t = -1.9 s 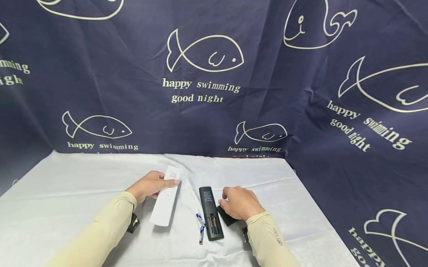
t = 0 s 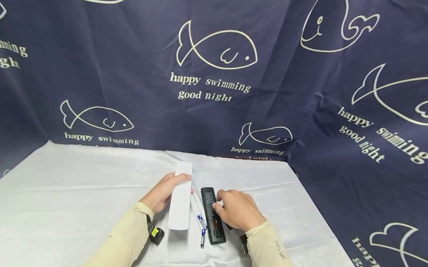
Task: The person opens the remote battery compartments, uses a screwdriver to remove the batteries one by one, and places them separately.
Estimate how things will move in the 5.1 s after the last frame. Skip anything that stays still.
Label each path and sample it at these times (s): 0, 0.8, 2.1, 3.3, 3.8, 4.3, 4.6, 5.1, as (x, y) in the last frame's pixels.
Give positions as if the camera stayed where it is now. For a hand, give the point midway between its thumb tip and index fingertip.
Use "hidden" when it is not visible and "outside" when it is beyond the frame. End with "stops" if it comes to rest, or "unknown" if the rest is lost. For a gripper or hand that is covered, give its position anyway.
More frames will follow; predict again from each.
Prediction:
right hand: (220, 203) (208, 209) (196, 209) (190, 206) (189, 207) (186, 209) (188, 209) (190, 206)

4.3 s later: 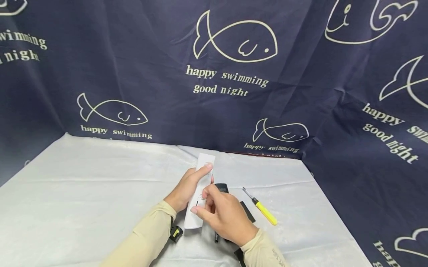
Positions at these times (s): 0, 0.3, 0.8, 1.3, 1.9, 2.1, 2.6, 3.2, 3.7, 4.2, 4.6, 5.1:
white remote control: (199, 191) (200, 190) (200, 190) (197, 188) (180, 176) (179, 175) (180, 178) (181, 179) (182, 180) (182, 179) (182, 179) (185, 181)
white battery cover: (198, 208) (198, 205) (203, 203) (207, 201) (199, 220) (200, 228) (199, 233) stops
blue and silver battery: hidden hidden hidden (199, 205) (187, 189) (186, 188) (186, 191) (188, 191) stops
blue and silver battery: hidden hidden hidden (197, 205) (183, 190) (182, 189) (182, 191) (184, 192) (185, 192) (184, 192) (185, 192) (187, 194)
left hand: (216, 175) (216, 175) (214, 173) (211, 168) (188, 155) (186, 154) (189, 157) stops
right hand: (203, 206) (204, 205) (206, 203) (211, 198) (204, 212) (202, 217) (200, 222) (199, 223) (213, 209) (240, 193) (261, 196) (265, 208)

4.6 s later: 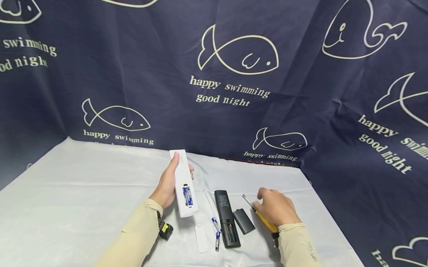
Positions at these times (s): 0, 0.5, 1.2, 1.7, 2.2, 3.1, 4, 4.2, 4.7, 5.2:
yellow-handled screwdriver: (259, 214) (260, 211) (254, 197) (251, 196) (248, 196) (239, 196) (233, 199) (232, 200) (228, 204) (225, 210)
left hand: (188, 162) (190, 164) (191, 164) (190, 163) (191, 163) (192, 164) (197, 167) stops
right hand: (261, 203) (265, 215) (257, 200) (255, 200) (250, 197) (240, 198) (231, 201) (230, 202) (225, 206) (222, 213)

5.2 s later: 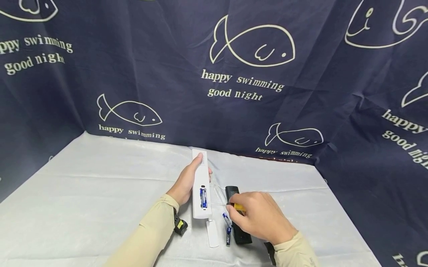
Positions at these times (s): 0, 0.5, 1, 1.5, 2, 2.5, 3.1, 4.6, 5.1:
yellow-handled screwdriver: (237, 207) (234, 211) (232, 211) (230, 209) (228, 207) (228, 206) stops
blue and silver battery: (205, 198) (205, 199) (203, 199) (202, 199) (201, 197) (201, 196) (201, 194) (207, 201) (218, 200)
right hand: (234, 210) (230, 214) (228, 215) (226, 212) (225, 210) (226, 209) (229, 204) (230, 211) (228, 208)

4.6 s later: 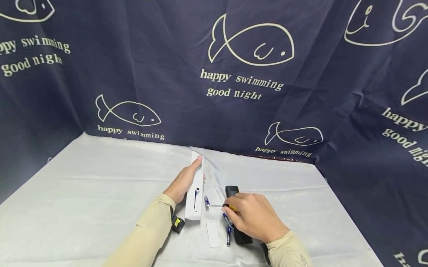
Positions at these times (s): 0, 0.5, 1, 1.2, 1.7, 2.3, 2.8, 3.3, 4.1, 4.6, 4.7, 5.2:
white remote control: (196, 186) (197, 188) (199, 190) (199, 191) (200, 191) (202, 191) (202, 192) (201, 192) stops
yellow-handled screwdriver: (232, 208) (231, 206) (228, 203) (227, 203) (223, 200) (222, 200) (222, 204) (224, 204) (225, 204) stops
blue and silver battery: (207, 202) (218, 202) stops
left hand: (205, 167) (208, 168) (213, 171) (213, 171) (214, 171) (216, 171) (218, 172) (217, 171) (217, 172) (217, 171) (217, 171) (214, 170)
right hand: (230, 211) (228, 208) (224, 204) (223, 202) (221, 202) (222, 204) (223, 209) (226, 209) stops

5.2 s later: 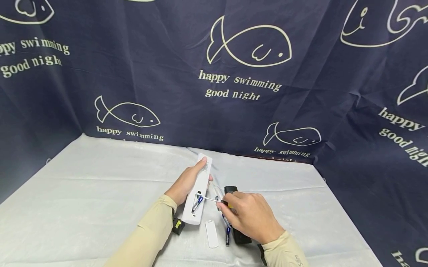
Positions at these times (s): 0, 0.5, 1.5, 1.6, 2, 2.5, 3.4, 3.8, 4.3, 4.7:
blue and silver battery: (197, 205) (197, 204) (195, 203) (195, 203) (196, 204) (196, 205) (197, 205) (197, 205) (205, 220) (205, 220)
left hand: (213, 170) (211, 169) (205, 167) stops

